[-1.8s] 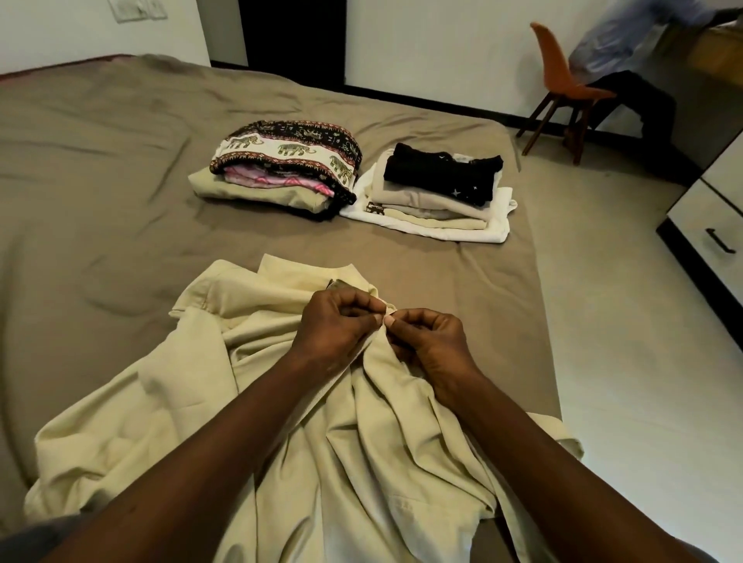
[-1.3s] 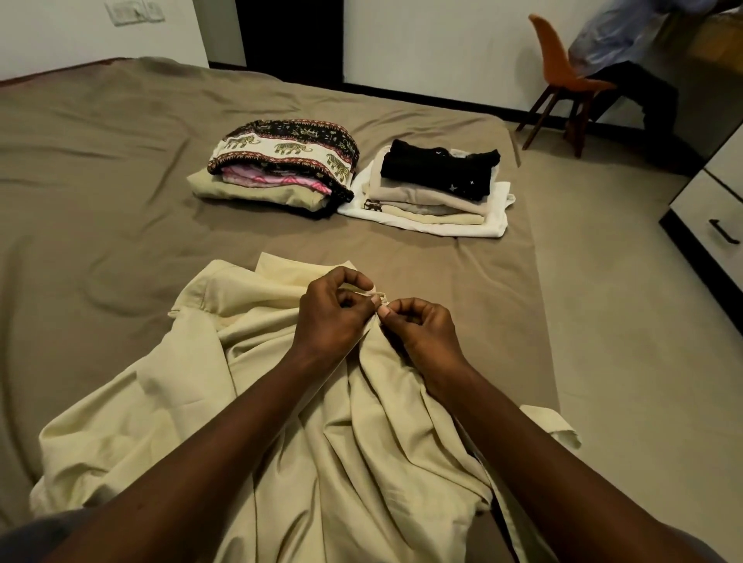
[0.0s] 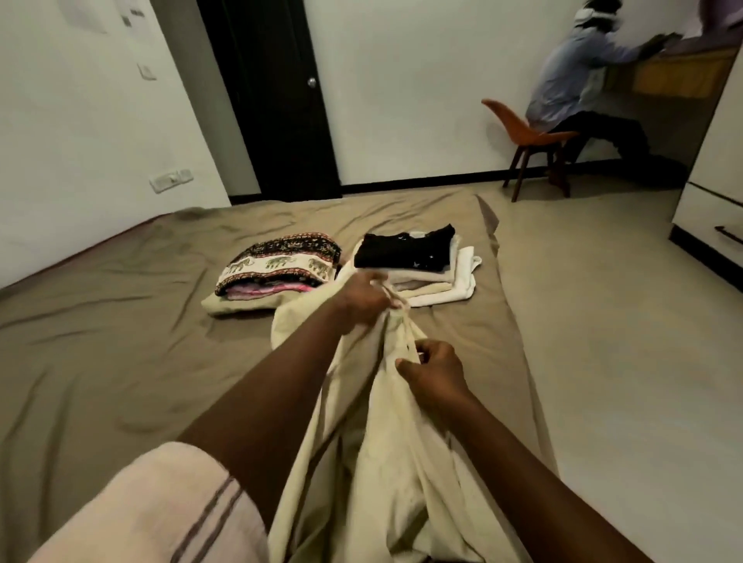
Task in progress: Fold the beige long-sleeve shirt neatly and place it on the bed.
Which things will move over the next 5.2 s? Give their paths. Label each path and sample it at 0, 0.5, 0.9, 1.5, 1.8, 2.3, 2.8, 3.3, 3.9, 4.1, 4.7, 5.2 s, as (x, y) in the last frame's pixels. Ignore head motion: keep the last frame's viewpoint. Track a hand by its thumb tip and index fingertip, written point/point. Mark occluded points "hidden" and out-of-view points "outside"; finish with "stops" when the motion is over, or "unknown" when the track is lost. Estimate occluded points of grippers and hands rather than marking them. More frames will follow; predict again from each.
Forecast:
beige long-sleeve shirt: (371, 435) (372, 441) (375, 440) (358, 456) (356, 454) (350, 456) (354, 458) (348, 451) (372, 435) (377, 444) (382, 449) (358, 451)
left hand: (391, 307)/(390, 284) (376, 378)/(383, 369) (387, 372)/(380, 383) (359, 374)/(355, 374) (366, 377)/(368, 374) (367, 372)/(364, 374) (372, 376)/(372, 375) (366, 366)/(370, 365) (386, 334)/(390, 335) (391, 384)/(386, 377) (386, 378)/(384, 384) (366, 395)/(365, 392)
right hand: (394, 361)/(401, 353) (420, 368)/(416, 377) (414, 363)/(419, 364) (367, 378)/(371, 375) (369, 380)/(372, 375) (375, 373)/(370, 375) (372, 378)/(374, 380) (373, 374)/(367, 372) (422, 364)/(423, 341) (427, 379)/(441, 354) (442, 383)/(431, 369) (378, 396)/(380, 382)

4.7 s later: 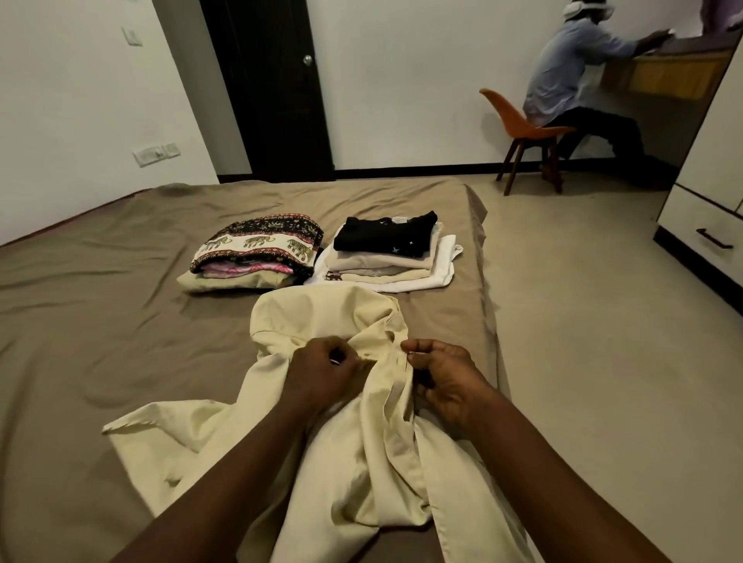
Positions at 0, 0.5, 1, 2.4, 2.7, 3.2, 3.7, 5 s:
beige long-sleeve shirt: (346, 427) (320, 428) (318, 433) (320, 434) (317, 429) (335, 410) (343, 419) (294, 485)
left hand: (356, 359)/(353, 365) (332, 374)/(332, 371) (332, 376)/(335, 369) (341, 366)/(328, 360) (337, 345)/(344, 351) (361, 325)/(356, 320) (358, 380)/(361, 371) (331, 404)/(330, 403)
right hand: (410, 365)/(399, 351) (344, 375)/(347, 361) (340, 366)/(341, 356) (345, 369)/(340, 373) (333, 376)/(341, 359) (396, 343)/(397, 341) (408, 353)/(401, 357) (339, 427)/(337, 431)

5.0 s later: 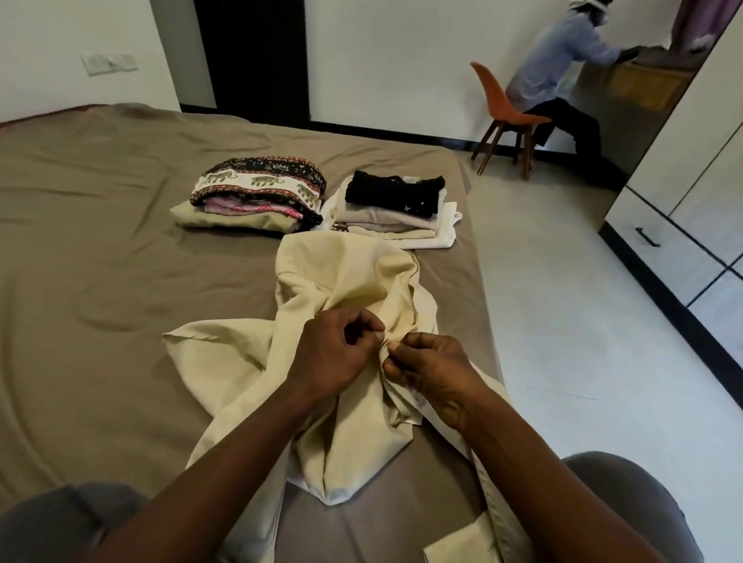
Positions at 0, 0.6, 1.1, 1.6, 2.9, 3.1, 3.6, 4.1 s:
beige long-sleeve shirt: (348, 397) (350, 407) (350, 396) (347, 401) (342, 407) (344, 412) (345, 400) (342, 389)
left hand: (381, 332)/(382, 331) (386, 337)/(383, 335) (384, 342)/(384, 338) (389, 340)/(388, 332) (380, 332)/(378, 344) (379, 335)/(379, 352) (374, 329)/(377, 342) (374, 325)/(379, 336)
right hand: (387, 352)/(387, 354) (388, 348)/(388, 349) (394, 349)/(391, 346) (395, 346)/(394, 347) (392, 338)/(386, 345) (394, 338)/(386, 339) (382, 335)/(382, 327) (379, 336)/(372, 330)

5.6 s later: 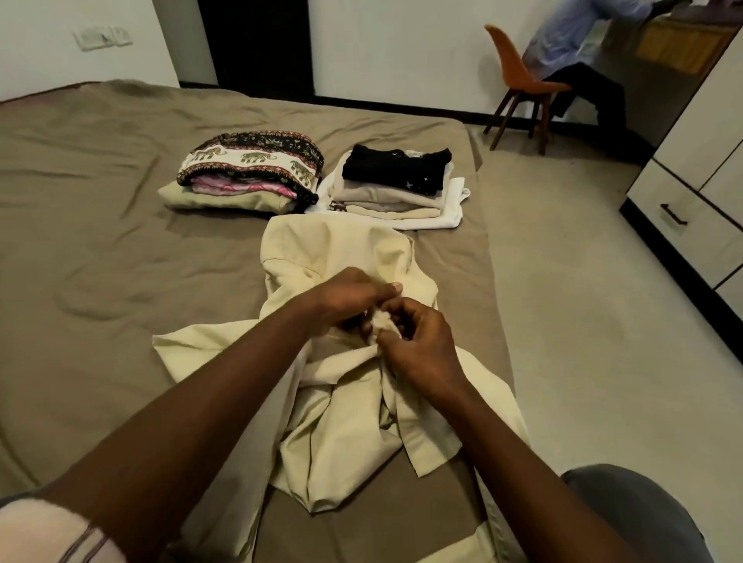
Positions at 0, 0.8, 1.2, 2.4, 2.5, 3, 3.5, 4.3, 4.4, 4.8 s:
beige long-sleeve shirt: (342, 366) (371, 339) (363, 338) (336, 350) (334, 351) (333, 356) (339, 361) (349, 370) stops
left hand: (400, 285)/(389, 308) (406, 276)/(405, 287) (399, 284)/(402, 272) (334, 283)/(319, 287) (315, 266)/(305, 271) (390, 327)/(388, 322) (375, 321)/(368, 324) (375, 322)/(379, 329) (376, 323)/(380, 328) (381, 328)/(386, 326)
right hand: (376, 330)/(375, 310) (455, 312)/(437, 300) (417, 294)/(405, 304) (397, 333)/(397, 329) (404, 336)/(404, 331) (389, 334)/(398, 334) (383, 335)/(385, 333) (381, 333)/(383, 326) (382, 332)/(384, 325) (391, 332)/(389, 333)

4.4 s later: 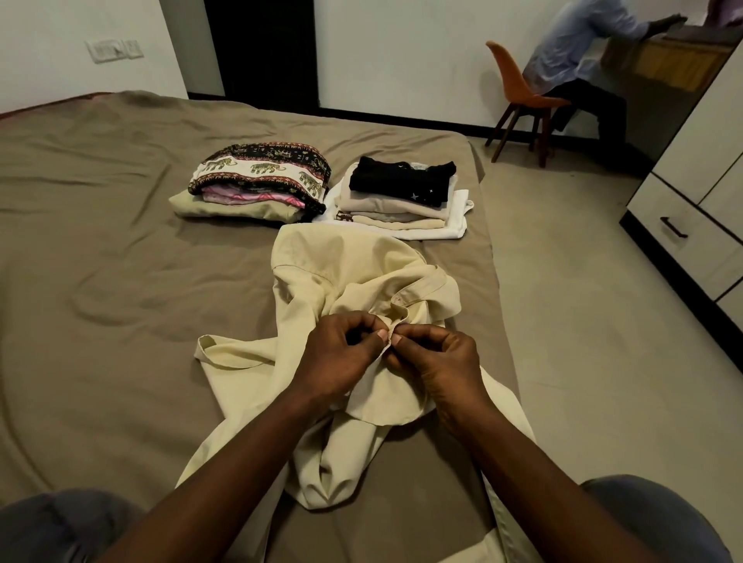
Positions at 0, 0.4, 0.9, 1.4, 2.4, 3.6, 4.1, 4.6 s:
beige long-sleeve shirt: (360, 377) (362, 381) (350, 366) (309, 356) (286, 327) (296, 268) (493, 83) outside
left hand: (387, 330)/(391, 336) (392, 336)/(397, 334) (366, 332)/(351, 329) (275, 284)/(256, 260) (223, 343)/(231, 343) (258, 189)/(263, 164) outside outside
right hand: (393, 339)/(395, 332) (401, 339)/(399, 340) (422, 317)/(416, 314) (396, 325)/(423, 280) (386, 324)/(383, 313) (414, 184)/(413, 181) outside unknown

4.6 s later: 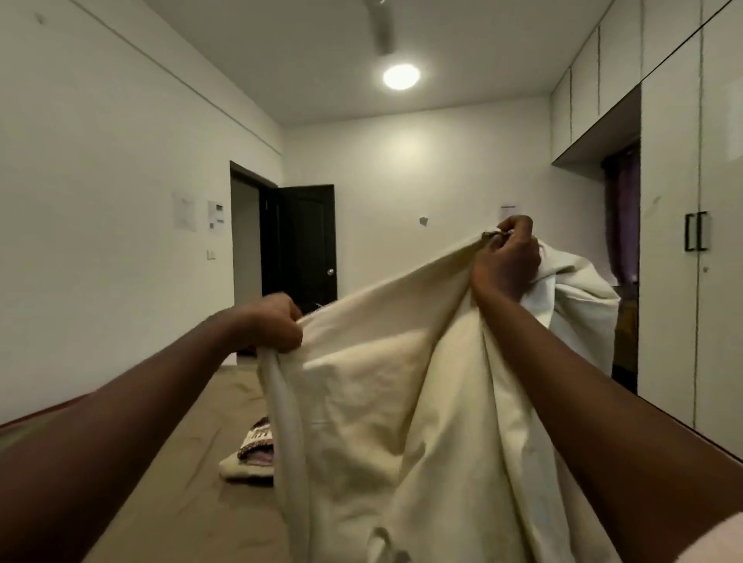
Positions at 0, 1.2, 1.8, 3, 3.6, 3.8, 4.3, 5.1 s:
beige long-sleeve shirt: (430, 406) outside outside (456, 326) (331, 548) outside outside outside
left hand: (288, 339)/(301, 340) (200, 435)/(182, 445) outside/(302, 541) (285, 219)/(294, 242) (195, 470)/(195, 476) (156, 535)/(162, 537) (154, 526)/(144, 530) outside
right hand: (508, 242)/(504, 231) (441, 441)/(446, 433) (456, 508)/(460, 509) (621, 90)/(624, 80) (392, 377)/(393, 374) (344, 449)/(342, 450) (323, 479)/(327, 466) (265, 561)/(281, 530)

